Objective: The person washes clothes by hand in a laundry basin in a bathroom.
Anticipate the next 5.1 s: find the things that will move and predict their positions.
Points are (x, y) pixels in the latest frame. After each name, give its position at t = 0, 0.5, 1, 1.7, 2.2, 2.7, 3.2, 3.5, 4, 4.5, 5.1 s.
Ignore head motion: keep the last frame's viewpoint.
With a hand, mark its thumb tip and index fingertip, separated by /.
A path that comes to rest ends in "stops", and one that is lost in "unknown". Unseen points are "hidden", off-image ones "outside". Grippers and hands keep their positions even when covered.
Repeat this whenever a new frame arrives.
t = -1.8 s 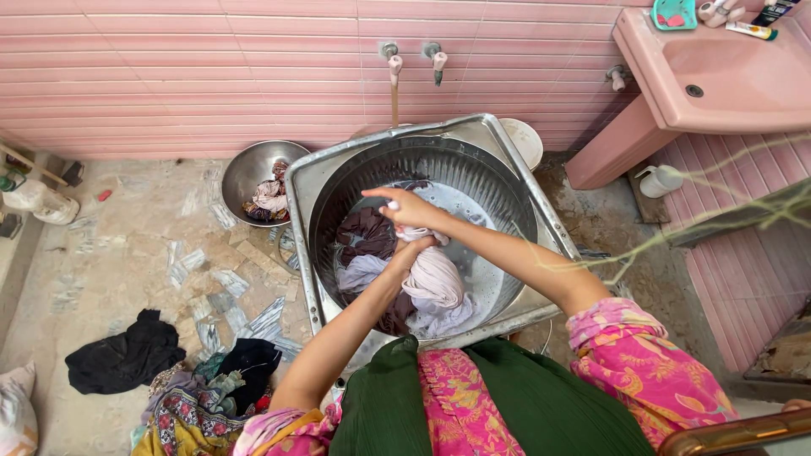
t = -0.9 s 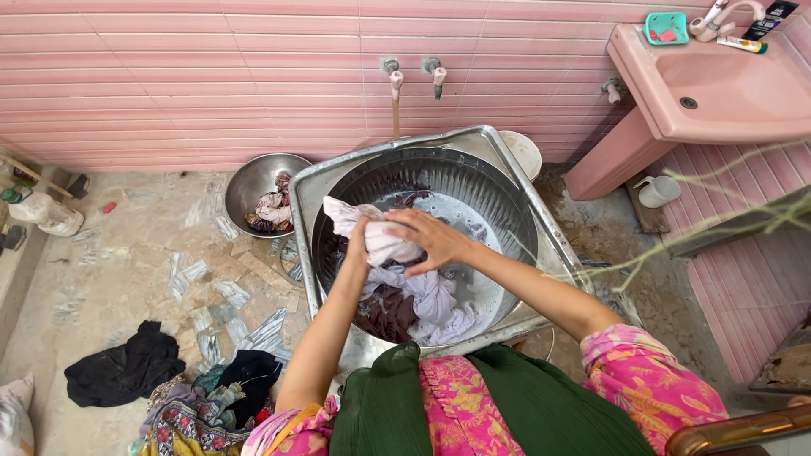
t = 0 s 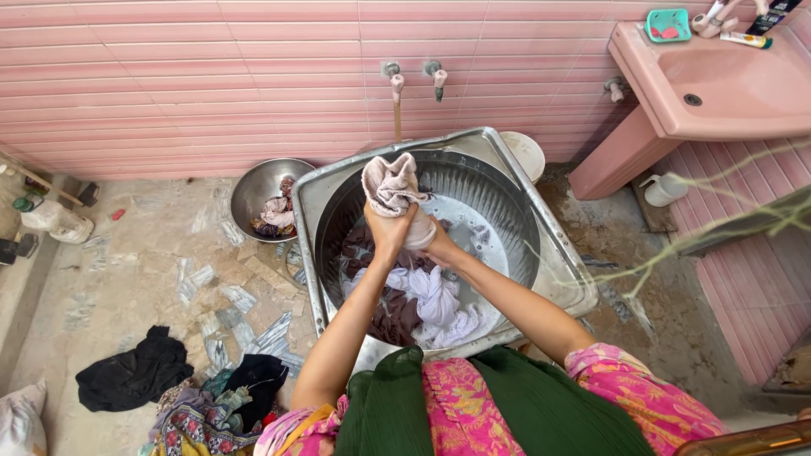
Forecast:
pale pink wet garment: (398, 203) (409, 215) (413, 222) (434, 262) (455, 301) (458, 304) (426, 245) (436, 258) (441, 269) (426, 240) (419, 248)
left hand: (416, 201)/(401, 187) (423, 219)/(410, 187) (424, 230)/(416, 193) (438, 267)/(433, 241) (452, 291)/(456, 287) (447, 301)/(463, 288) (437, 250)/(436, 239) (438, 246)/(444, 251) (446, 256)/(459, 262) (396, 247)/(431, 255) (377, 237)/(412, 231)
right hand: (404, 234)/(404, 221) (405, 258)/(406, 264) (408, 268)/(399, 250) (410, 220)/(390, 219) (398, 258)/(383, 233) (401, 258)/(396, 242) (420, 225)/(405, 240) (424, 216)/(390, 219) (426, 221)/(410, 210) (412, 202)/(411, 180) (435, 184)/(431, 165)

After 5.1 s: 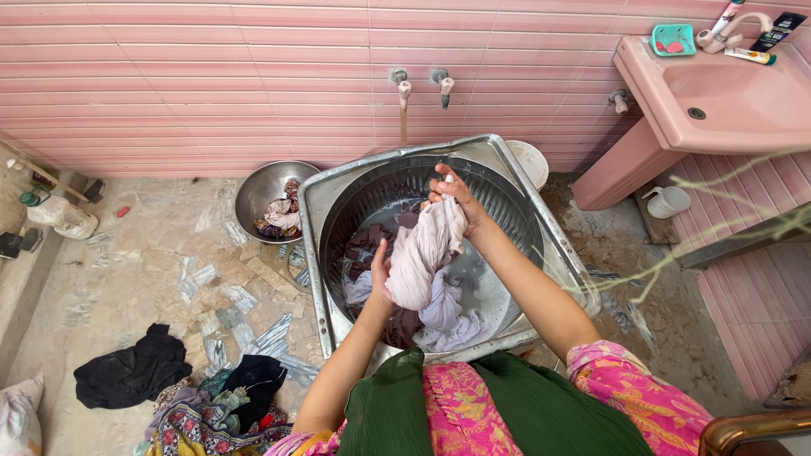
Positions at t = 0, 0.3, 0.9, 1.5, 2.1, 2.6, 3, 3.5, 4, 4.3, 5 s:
pale pink wet garment: (422, 251) (428, 247) (408, 235) (428, 247) (428, 228) (424, 214) (422, 207) (414, 209) (437, 205) (428, 206) (396, 225)
left hand: (381, 239)/(416, 234) (359, 227)/(359, 213) (429, 271)/(441, 273) (405, 230)/(412, 228) (382, 263)/(391, 265) (425, 270)/(416, 246) (413, 244)/(411, 237) (383, 226)/(384, 216) (411, 267)/(406, 261) (403, 240)/(392, 211) (406, 217)/(372, 193)
right hand: (440, 187)/(436, 169) (450, 184)/(450, 161) (462, 165)/(470, 163) (412, 211)/(406, 181) (443, 178)/(461, 154) (452, 157)/(468, 133) (478, 154)/(486, 156) (474, 164)/(476, 176) (506, 151)/(502, 166) (492, 159)/(485, 172) (430, 219)/(446, 176)

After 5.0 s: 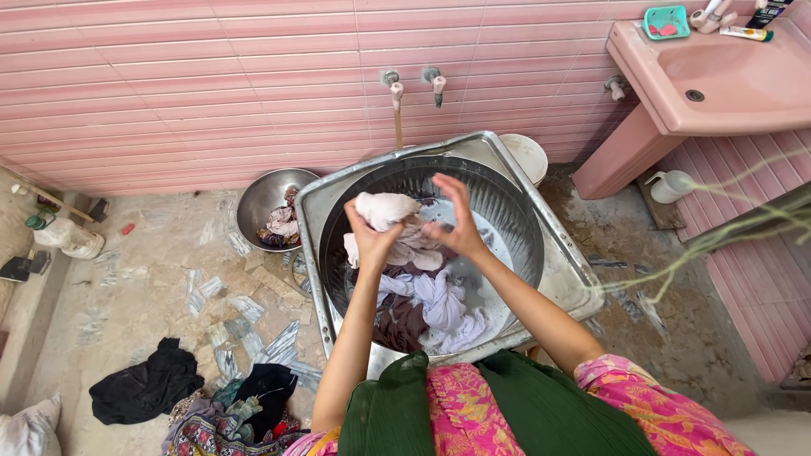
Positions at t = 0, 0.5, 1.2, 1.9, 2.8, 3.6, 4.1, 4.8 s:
pale pink wet garment: (393, 228) (413, 243) (411, 238) (395, 225) (371, 226) (379, 224) (396, 228) (395, 240)
left hand: (402, 220)/(367, 198) (428, 263)/(407, 215) (378, 245)/(424, 272) (367, 228)/(396, 198) (369, 229)/(365, 203) (406, 238)/(401, 219) (396, 245)/(424, 234) (381, 233)/(403, 220)
right hand: (426, 220)/(439, 177) (408, 263)/(398, 217) (410, 254)/(395, 209) (404, 259)/(405, 227) (420, 231)/(424, 208) (414, 268)/(406, 254) (418, 281)/(406, 282) (436, 237)/(399, 271)

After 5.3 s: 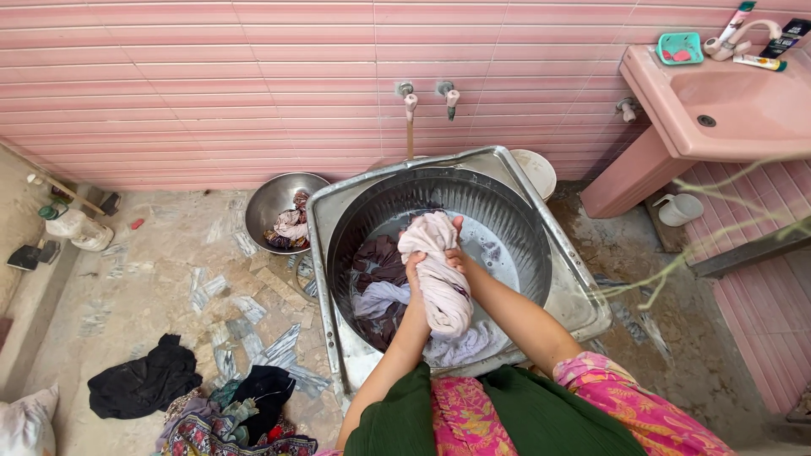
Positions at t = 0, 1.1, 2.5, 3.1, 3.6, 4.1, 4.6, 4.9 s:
pale pink wet garment: (437, 271) (457, 290) (433, 295) (445, 287) (452, 309) (449, 318) (447, 321) (443, 312)
left hand: (419, 254)/(455, 235) (463, 290)/(473, 267) (441, 282)/(452, 289) (436, 280)/(462, 277) (473, 301)/(476, 294) (462, 295)/(459, 287) (449, 290)/(448, 288) (443, 284)/(453, 285)
right hand: (468, 207)/(411, 216) (463, 245)/(445, 244) (413, 241)/(402, 266) (486, 205)/(444, 220) (421, 267)/(395, 242) (413, 273)/(395, 267) (409, 276)/(397, 269) (400, 260)/(403, 254)

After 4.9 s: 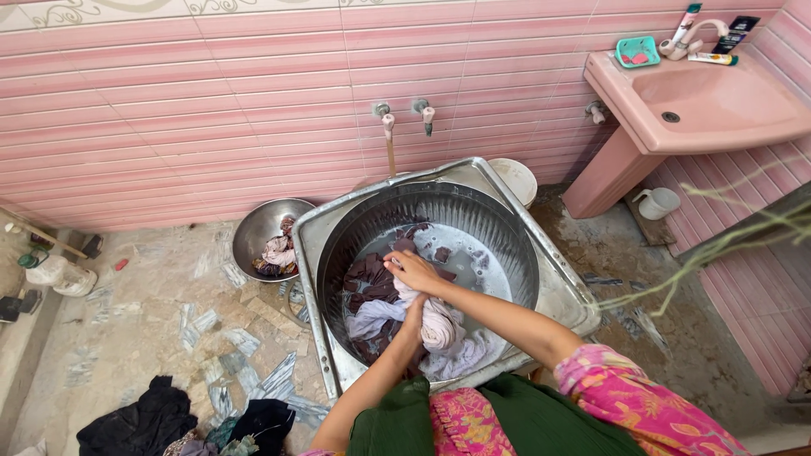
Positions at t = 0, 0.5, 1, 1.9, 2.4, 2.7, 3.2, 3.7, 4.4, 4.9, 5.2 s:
pale pink wet garment: (432, 317) (374, 246) (361, 244) (460, 329) (472, 333) (462, 331) (433, 286) (410, 269) (421, 304) (426, 320) (426, 310)
left hand: (431, 289)/(440, 289) (372, 235)/(373, 223) (336, 234)/(346, 212) (458, 327)/(469, 308) (455, 348)/(480, 320) (454, 341)/(475, 316) (436, 302)/(430, 264) (424, 280)/(403, 249) (419, 275)/(421, 263) (431, 285)/(432, 279) (422, 275)/(435, 274)
right hand: (386, 268)/(388, 262) (402, 260)/(404, 232) (401, 290)/(393, 236) (419, 269)/(403, 260) (424, 282)/(415, 278) (422, 274)/(414, 271) (424, 262)/(416, 283) (424, 268)/(408, 276) (405, 268)/(400, 245) (410, 245)/(423, 269) (412, 236)/(411, 242)

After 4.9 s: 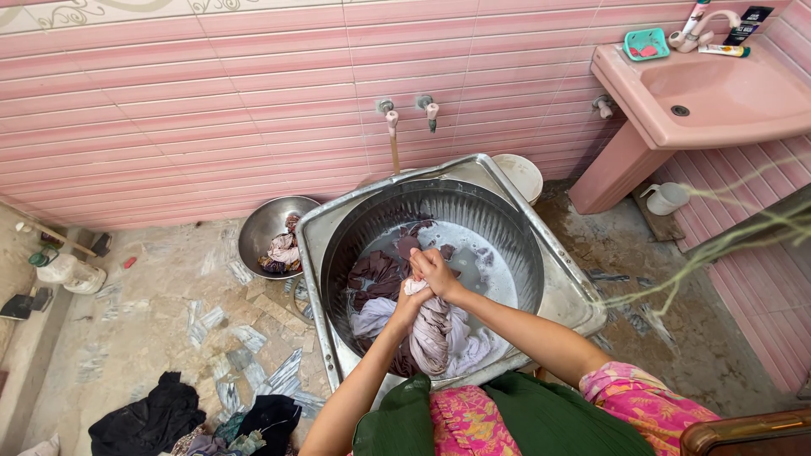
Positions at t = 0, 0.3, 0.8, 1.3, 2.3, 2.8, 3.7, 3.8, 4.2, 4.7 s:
pale pink wet garment: (428, 323) (428, 313) (423, 292) (411, 291) (437, 318) (371, 268) (399, 258) (396, 263) (382, 257) (426, 273)
left hand: (434, 288)/(435, 282) (425, 277)/(438, 276) (441, 287)/(401, 253) (400, 277)/(433, 274) (449, 296)/(448, 287) (376, 253)/(349, 258) (410, 273)/(402, 246) (400, 273)/(403, 241) (349, 242)/(369, 230) (436, 288)/(417, 263)
right hand: (413, 248)/(426, 271) (415, 239)/(414, 245) (422, 235)/(422, 231) (428, 212)/(398, 227) (406, 251)/(416, 266) (406, 316)/(407, 255) (422, 318)/(415, 305) (433, 314)/(419, 298) (437, 275)/(415, 243) (445, 236)/(437, 238)

